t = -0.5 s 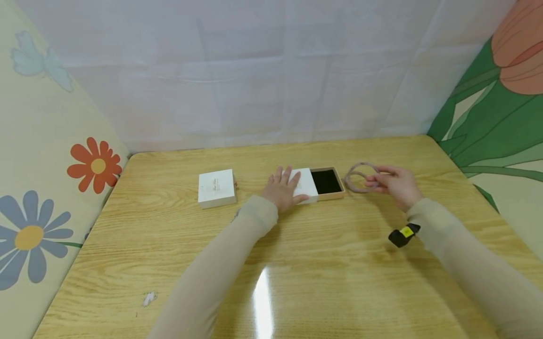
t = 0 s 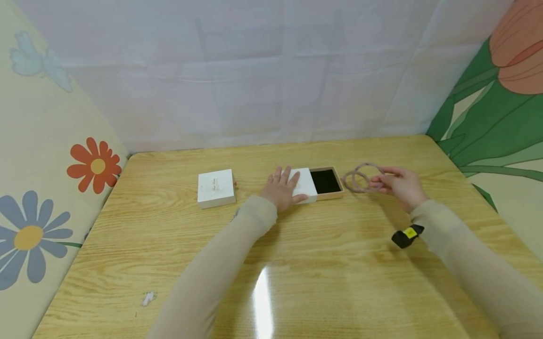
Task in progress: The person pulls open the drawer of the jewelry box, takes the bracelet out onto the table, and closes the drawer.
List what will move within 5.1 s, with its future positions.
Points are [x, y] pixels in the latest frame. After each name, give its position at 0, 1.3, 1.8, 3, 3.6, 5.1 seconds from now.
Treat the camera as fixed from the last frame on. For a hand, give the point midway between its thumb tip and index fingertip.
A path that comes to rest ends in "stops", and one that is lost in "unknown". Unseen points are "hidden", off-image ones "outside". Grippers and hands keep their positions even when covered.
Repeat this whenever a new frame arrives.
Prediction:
pale purple bangle bracelet: [368, 177] [380, 181] [382, 183] [388, 184] [389, 184] [384, 182]
right hand: [386, 171] [394, 176] [399, 179] [407, 181] [405, 181] [400, 187]

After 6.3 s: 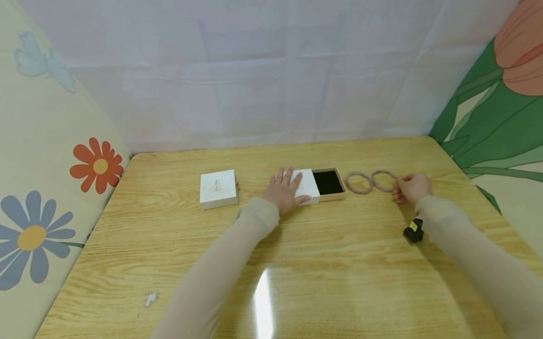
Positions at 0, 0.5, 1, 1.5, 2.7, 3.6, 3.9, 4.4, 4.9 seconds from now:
right hand: [401, 183] [391, 181] [379, 181] [371, 181] [360, 183] [349, 185] [347, 185] stops

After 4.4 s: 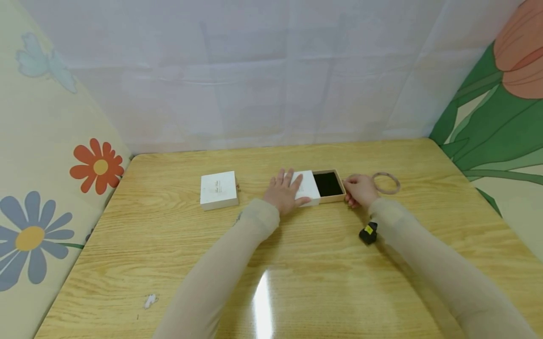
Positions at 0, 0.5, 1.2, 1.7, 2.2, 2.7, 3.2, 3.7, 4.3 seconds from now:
right hand: [346, 185] [344, 186] [343, 188] [341, 188] [339, 189] [336, 189] [336, 189] [333, 190] [331, 191]

